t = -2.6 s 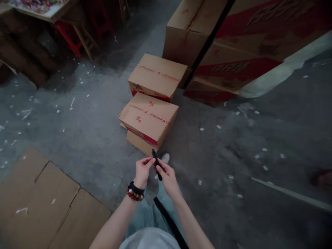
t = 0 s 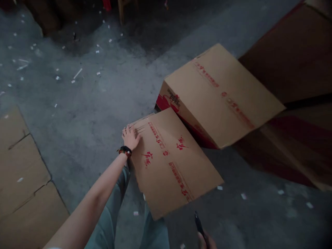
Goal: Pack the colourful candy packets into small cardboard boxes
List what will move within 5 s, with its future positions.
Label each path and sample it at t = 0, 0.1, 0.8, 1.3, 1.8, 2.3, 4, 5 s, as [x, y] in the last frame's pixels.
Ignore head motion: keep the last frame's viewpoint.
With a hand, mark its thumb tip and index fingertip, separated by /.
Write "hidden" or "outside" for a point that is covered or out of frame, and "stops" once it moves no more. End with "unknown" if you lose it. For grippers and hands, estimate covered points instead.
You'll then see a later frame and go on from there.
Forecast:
black utility knife: [192, 208] [192, 209] [166, 137] [136, 126] [144, 121] [138, 116] [161, 163] [173, 192]
brown cardboard box with red print: [171, 162] [173, 159] [178, 156] [173, 166] [172, 166] [171, 168] [149, 170] [158, 176]
left hand: [141, 136]/[135, 129] [142, 134]/[140, 129] [140, 122]/[138, 120] [130, 131]/[130, 133] [128, 135]/[128, 136] [127, 137]/[126, 138] [94, 153]/[86, 137] [109, 156]/[126, 141]

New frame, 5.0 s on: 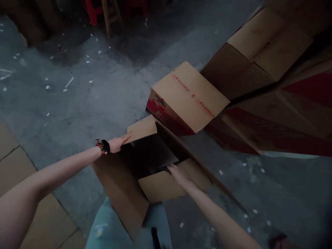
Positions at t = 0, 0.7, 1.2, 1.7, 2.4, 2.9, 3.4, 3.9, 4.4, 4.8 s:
black utility knife: [169, 167] outside hidden hidden [236, 126] [219, 120] [220, 127] [209, 135] [219, 127] [217, 131]
brown cardboard box with red print: [156, 165] [159, 193] [155, 182] [290, 181] [253, 142] stops
brown cardboard box with red print: [188, 98] [188, 98] [188, 98] [188, 98] [184, 97] [177, 100] [176, 107] [176, 105] [176, 103] [176, 106]
right hand: [173, 173]/[169, 171] [251, 245]/[244, 241] unknown

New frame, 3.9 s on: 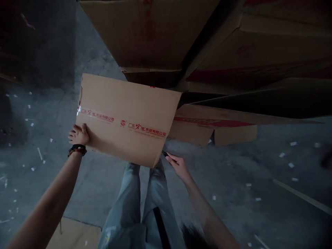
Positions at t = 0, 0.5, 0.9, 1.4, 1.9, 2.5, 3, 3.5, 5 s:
black utility knife: [168, 156] [174, 138] [174, 147] [169, 154] [164, 163] [100, 117] [89, 107] [86, 82] [145, 144]
brown cardboard box with red print: [126, 122] [124, 121] [126, 123] [129, 127] [128, 124] [136, 130] [125, 128] [125, 128] [127, 124]
left hand: [84, 123]/[74, 127] [84, 123]/[75, 127] [86, 125]/[76, 127] [85, 124]/[74, 125] [85, 124]/[74, 124] [88, 125]/[84, 120] [85, 122]/[85, 119] stops
right hand: [165, 158]/[163, 154] [173, 139]/[171, 134] [172, 148]/[170, 143] [167, 151]/[167, 148] [161, 163]/[162, 159] [101, 119]/[102, 116] [85, 102]/[91, 105] [80, 81]/[89, 79] [147, 149]/[148, 143]

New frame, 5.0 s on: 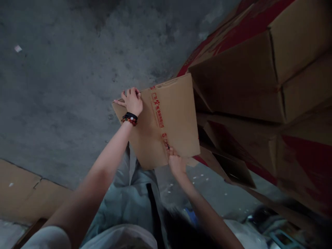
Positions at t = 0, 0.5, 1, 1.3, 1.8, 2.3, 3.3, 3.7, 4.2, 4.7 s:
black utility knife: [169, 149] [194, 159] [181, 121] [181, 120] [179, 122] [176, 124] [122, 109] [128, 121] [129, 127] [167, 131]
brown cardboard box with red print: [162, 123] [164, 124] [163, 121] [165, 120] [165, 122] [164, 133] [163, 132] [160, 131] [162, 138] [153, 139]
left hand: [137, 95]/[138, 93] [137, 95]/[134, 89] [163, 137]/[166, 133] [169, 139]/[166, 133] [164, 142]/[163, 137] [161, 156]/[160, 149] [148, 156]/[147, 157] [148, 157]/[149, 157] [148, 164]/[148, 167] [117, 178]/[120, 156]
right hand: [173, 156]/[170, 149] [184, 156]/[183, 154] [172, 128]/[176, 127] [172, 127]/[176, 125] [170, 128]/[176, 127] [168, 130]/[173, 129] [122, 121]/[123, 116] [122, 128]/[127, 129] [133, 134]/[133, 132] [160, 132]/[162, 117]

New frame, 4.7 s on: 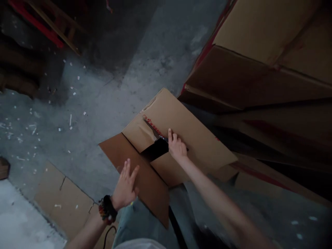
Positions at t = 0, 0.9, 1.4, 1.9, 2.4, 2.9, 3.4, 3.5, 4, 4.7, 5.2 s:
black utility knife: [176, 142] [171, 147] [180, 145] [179, 144] [175, 119] [166, 115] [179, 117] [183, 118] [184, 115] [195, 157] [196, 149]
left hand: [136, 187]/[137, 167] [150, 135]/[148, 126] [150, 138]/[147, 127] [159, 127]/[165, 116] [164, 134]/[168, 133] [169, 133]/[175, 129] [179, 133]/[185, 130] [175, 134]/[181, 131] [186, 159]/[186, 157] [187, 168]/[178, 161] [190, 164]/[190, 160]
right hand: [171, 145]/[168, 130] [174, 151]/[174, 136] [176, 155]/[181, 134] [171, 150]/[180, 132] [164, 126]/[177, 112] [166, 120]/[171, 106] unknown

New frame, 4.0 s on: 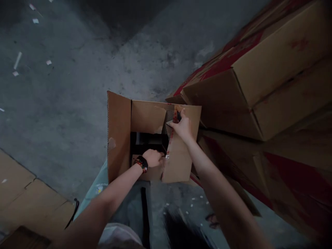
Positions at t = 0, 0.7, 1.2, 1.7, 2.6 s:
black utility knife: [179, 116] [173, 154] [176, 148] [179, 159] [186, 182]
brown cardboard box with red print: [153, 142] [144, 142] [143, 140] [144, 141] [170, 153]
left hand: [164, 154]/[164, 152] [161, 161]/[154, 153] [165, 158]/[165, 155] [167, 160]/[165, 158] [177, 194]/[175, 190]
right hand: [170, 124]/[182, 110] [169, 160]/[175, 141] [168, 154]/[170, 139] [171, 162]/[178, 144] [189, 181]/[186, 177]

